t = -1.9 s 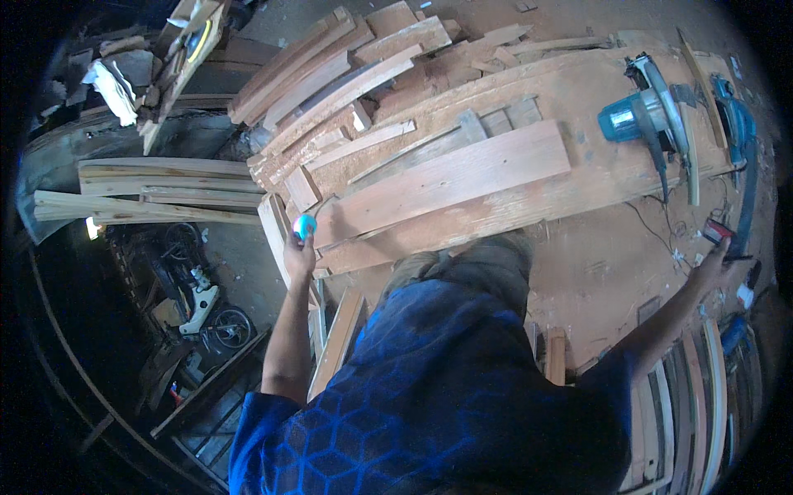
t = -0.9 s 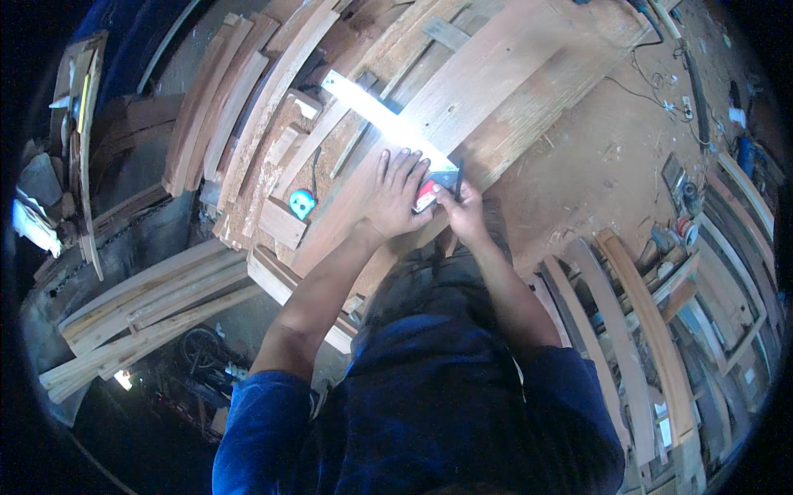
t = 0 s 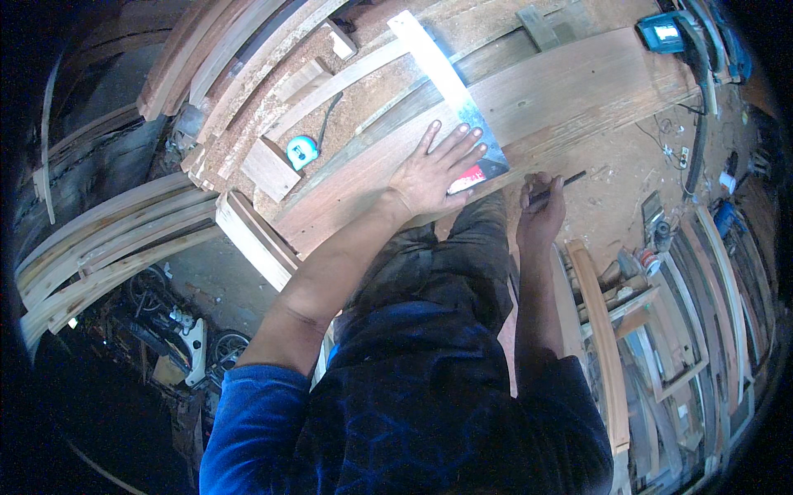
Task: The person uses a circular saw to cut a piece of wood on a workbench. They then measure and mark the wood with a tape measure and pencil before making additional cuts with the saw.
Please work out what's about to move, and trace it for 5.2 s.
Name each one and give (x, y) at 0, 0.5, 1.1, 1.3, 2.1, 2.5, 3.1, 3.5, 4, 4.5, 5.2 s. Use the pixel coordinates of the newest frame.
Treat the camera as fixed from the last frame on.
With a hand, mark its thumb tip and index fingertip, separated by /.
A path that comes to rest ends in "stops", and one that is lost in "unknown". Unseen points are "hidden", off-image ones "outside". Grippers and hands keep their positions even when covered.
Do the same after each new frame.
metal try square with red label: (455, 99) (455, 98) (449, 99) (450, 95) (273, 147) (259, 157) stops
dark pencil: (560, 186) (492, 95) (472, 69) (469, 70) hidden hidden hidden hidden hidden hidden hidden
long wide pinkish plank: (496, 114) (496, 114) (496, 114) (496, 114) (496, 114) (442, 122) (402, 168) (381, 161) (465, 101) (480, 94) (485, 73)
left hand: (470, 195)/(483, 147) (468, 192)/(481, 143) (461, 193)/(474, 141) (462, 191)/(474, 140) (322, 195)/(306, 174) (406, 193)/(373, 141) (332, 267)/(308, 223) (320, 249)/(299, 208) (411, 180)/(397, 144) (345, 221)/(299, 195) (392, 178)/(335, 164)
right hand: (558, 179)/(543, 172) (488, 99)/(483, 83) (471, 80)/(471, 79) (467, 79)/(460, 69) unknown

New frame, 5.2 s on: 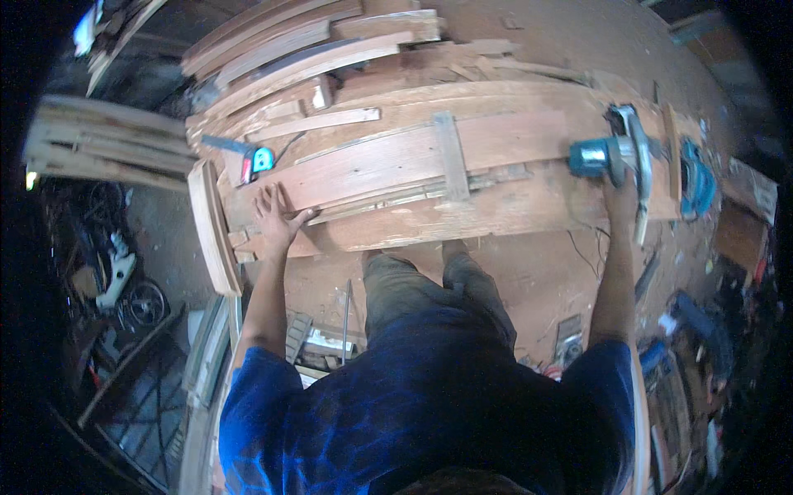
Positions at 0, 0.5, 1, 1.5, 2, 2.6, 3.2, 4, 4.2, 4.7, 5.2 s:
long wide pinkish plank: (403, 157) (414, 160) (472, 142) (487, 138) (468, 141) (475, 140) stops
teal circular saw: (613, 155) (624, 178) (624, 181) (624, 181) (624, 181) (626, 181) (603, 242) (521, 210) (517, 210) (530, 225) (515, 212)
left hand: (308, 212)/(273, 185) (302, 218)/(253, 202) (340, 204)/(286, 189) (422, 185)/(398, 130) (421, 183)/(402, 131) (428, 181)/(415, 130) (424, 177)/(412, 130) (424, 176)/(412, 131) (429, 174)/(414, 129) (429, 176)/(413, 130) (435, 173)/(419, 122)
right hand: (605, 171)/(623, 162) (618, 201)/(629, 194) (530, 159)/(535, 154) (532, 150)/(531, 150) (538, 157)/(535, 154) (616, 206)/(627, 196) (614, 268)/(622, 252) (541, 237)/(542, 220) (535, 241)/(537, 222) (549, 260)/(552, 241) (532, 242)/(535, 224)

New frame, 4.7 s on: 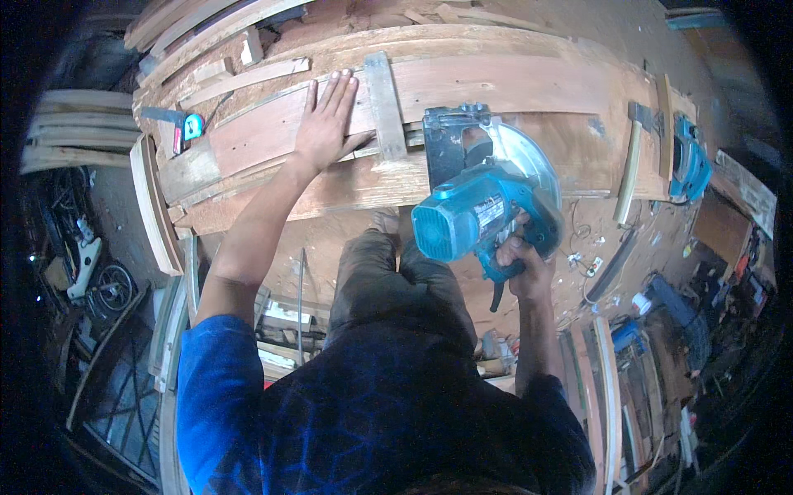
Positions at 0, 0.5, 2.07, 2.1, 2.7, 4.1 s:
teal circular saw: (488, 196) (469, 177) stops
left hand: (371, 131)/(353, 77) (378, 128)/(360, 68) (375, 127)/(359, 71) (375, 127)/(359, 71) (322, 145)/(281, 106) (277, 160)/(221, 141)
right hand: (512, 242)/(518, 219) (492, 217)/(498, 195) (489, 215)/(497, 195) (489, 215)/(498, 194) (494, 219)/(502, 202) (495, 223)/(496, 198)

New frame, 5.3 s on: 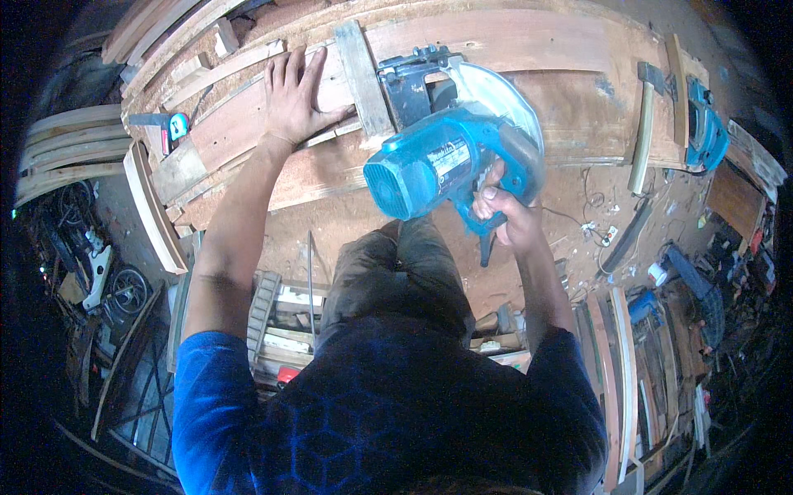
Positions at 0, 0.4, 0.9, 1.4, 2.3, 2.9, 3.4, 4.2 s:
long wide pinkish plank: (399, 42) (396, 41) (379, 48) (399, 41) stops
teal circular saw: (456, 142) (454, 138) (458, 146) (462, 146) (457, 142) (453, 135) (451, 127) (456, 143)
left hand: (349, 107)/(326, 49) (349, 106)/(326, 48) (294, 131)/(239, 102) (261, 146)/(203, 133) (344, 110)/(316, 46) (351, 105)/(331, 40) (354, 105)/(333, 39) (261, 143)/(202, 127)
right hand: (486, 193)/(491, 170) (488, 189)/(491, 162) (493, 197)/(493, 175) (494, 191)/(492, 162) (485, 193)/(488, 168) (485, 188)/(487, 160) (487, 174)/(489, 153) (489, 192)/(488, 161)

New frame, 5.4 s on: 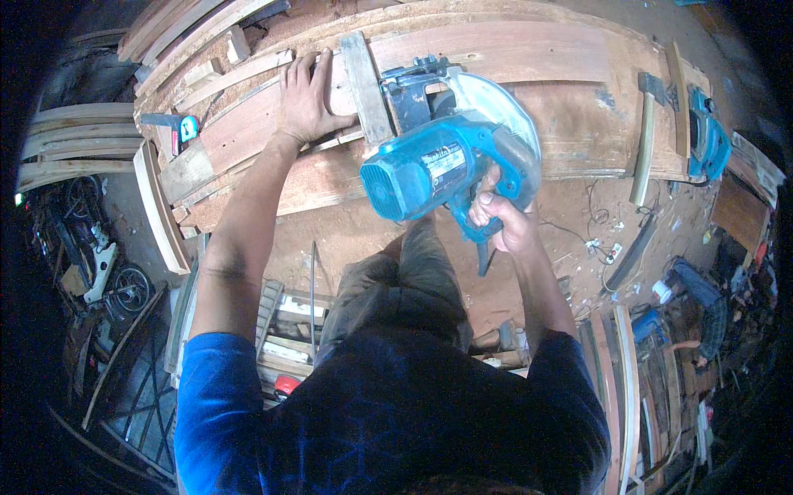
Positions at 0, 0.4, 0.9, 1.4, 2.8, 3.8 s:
teal circular saw: (452, 148) (450, 139) (446, 129) (442, 110) (426, 48) (599, 128)
left hand: (354, 114)/(327, 50) (353, 115)/(328, 49) (356, 122)/(329, 54) (357, 122)/(329, 54) (359, 125)/(330, 57) (374, 64)/(357, 20)
right hand: (483, 200)/(487, 171) (484, 191)/(488, 171) (480, 183)/(483, 166) (484, 161)/(483, 142) (473, 80)/(464, 55) (574, 157)/(594, 136)

